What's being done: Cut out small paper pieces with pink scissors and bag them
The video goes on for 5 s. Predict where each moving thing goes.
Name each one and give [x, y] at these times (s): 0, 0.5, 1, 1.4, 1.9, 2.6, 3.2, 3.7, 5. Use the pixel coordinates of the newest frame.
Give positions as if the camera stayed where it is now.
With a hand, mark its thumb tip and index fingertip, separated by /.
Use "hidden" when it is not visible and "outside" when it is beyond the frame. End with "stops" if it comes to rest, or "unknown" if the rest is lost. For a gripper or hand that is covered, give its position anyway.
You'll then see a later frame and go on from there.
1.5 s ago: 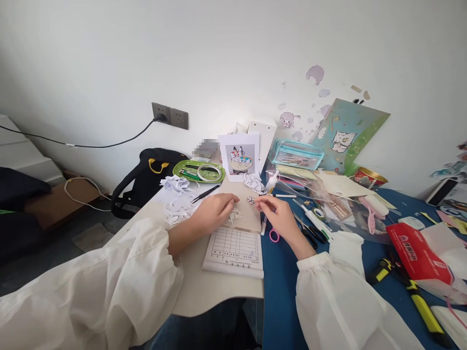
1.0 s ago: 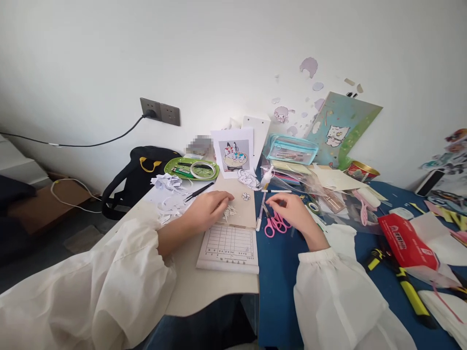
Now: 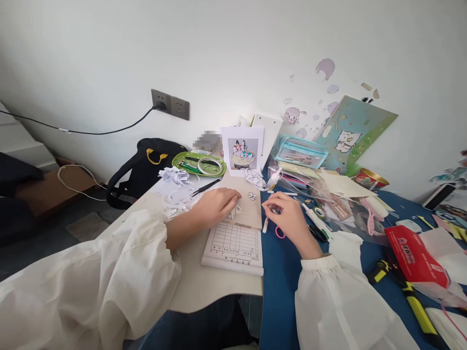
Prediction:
green plastic packet: hidden hidden hidden hidden hidden [242, 112] [247, 120] [266, 59] [299, 219]
left hand: [239, 201]/[240, 201] [240, 200]/[241, 200] [243, 212]/[252, 206] [238, 197]/[238, 197] [231, 193]/[229, 189] [228, 200]/[233, 202] unknown
right hand: [261, 206]/[262, 208] [252, 203]/[251, 203] [278, 200]/[276, 201] [270, 232]/[270, 230] [255, 215]/[257, 216] [246, 102]/[248, 102] [245, 112]/[247, 110] [276, 42]/[278, 41] [331, 223]/[332, 225]

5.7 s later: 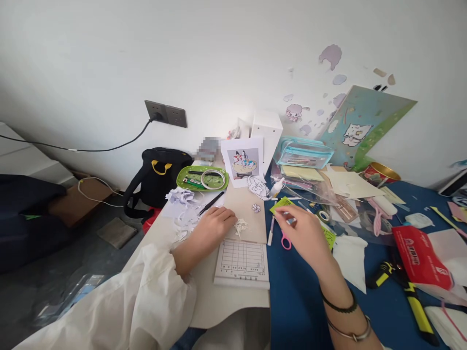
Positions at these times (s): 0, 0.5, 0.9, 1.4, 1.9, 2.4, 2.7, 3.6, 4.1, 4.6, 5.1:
small white printed paper piece: hidden hidden [236, 221] [240, 214] [244, 210] [243, 210] [242, 212] [235, 211] [231, 206] stops
left hand: [233, 223]/[236, 221] [234, 222]/[236, 220] [237, 222]/[237, 221] [234, 213]/[237, 215] [238, 217]/[236, 218] [236, 214]/[238, 214] [238, 213]/[237, 216] [234, 209]/[233, 210] [231, 206]/[230, 207] stops
right hand: [277, 213]/[276, 213] [238, 221]/[240, 219] [236, 219]/[238, 220] [243, 213]/[244, 215] [247, 209]/[247, 211] [248, 210]/[247, 210] [247, 211]/[246, 213] [244, 215]/[245, 216] [261, 201]/[261, 198] [257, 201]/[257, 196] [257, 202]/[258, 196]

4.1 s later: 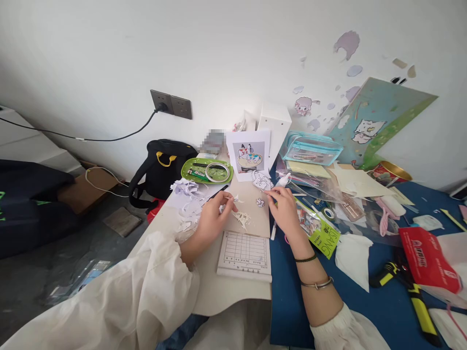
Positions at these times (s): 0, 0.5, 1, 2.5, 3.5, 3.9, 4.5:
pink scissors: hidden hidden hidden [291, 229] [281, 241] hidden hidden
small white printed paper piece: [236, 199] [236, 199] [236, 199] [248, 208] [256, 209] [310, 157] [307, 164]
left hand: [236, 199]/[235, 200] [236, 199]/[235, 200] [236, 199]/[235, 200] [247, 209]/[241, 210] [257, 207]/[256, 204] [307, 156]/[303, 156] [302, 174]/[294, 183]
right hand: [266, 195]/[265, 192] [261, 196]/[262, 191] [261, 197]/[262, 190] [286, 224]/[288, 223] [255, 207]/[253, 208] [326, 145]/[330, 149] [318, 168]/[326, 169]

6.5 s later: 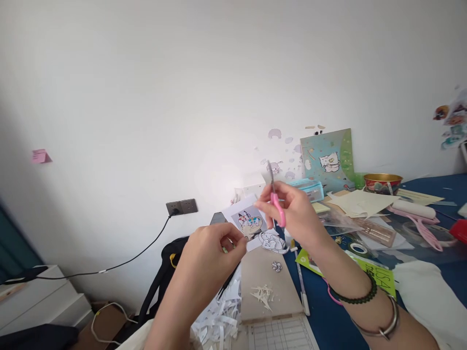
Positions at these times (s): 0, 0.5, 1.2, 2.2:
pink scissors: [275, 198] [272, 205] [281, 198] [268, 211]
small white printed paper piece: [247, 240] [240, 218] [240, 217] [247, 218]
left hand: [246, 241]/[242, 255] [244, 218]/[240, 232] [244, 217]/[236, 236] [245, 214]/[244, 229]
right hand: [254, 202]/[263, 202] [250, 211]/[248, 214] [257, 201]/[264, 212] [244, 221]/[253, 227]

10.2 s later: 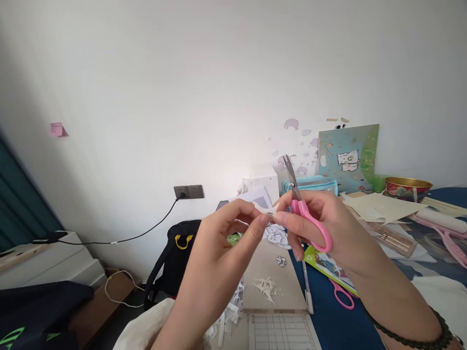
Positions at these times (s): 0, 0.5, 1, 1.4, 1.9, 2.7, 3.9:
pink scissors: [300, 205] [297, 216] [303, 245] [302, 253] [297, 249] [296, 249] [287, 241]
small white printed paper piece: [269, 211] [265, 218] [258, 214] [253, 216] [251, 213] [250, 213] [252, 204]
left hand: [270, 213]/[266, 230] [275, 220]/[273, 229] [267, 218]/[259, 237] [265, 219]/[259, 235] [263, 216]/[256, 232] [260, 217]/[254, 234] [258, 208]/[257, 224]
right hand: [270, 216]/[282, 230] [267, 230]/[277, 235] [289, 277]/[281, 260] [278, 285]/[275, 268] [278, 267]/[271, 266] [283, 263]/[269, 263] [294, 249]/[309, 255]

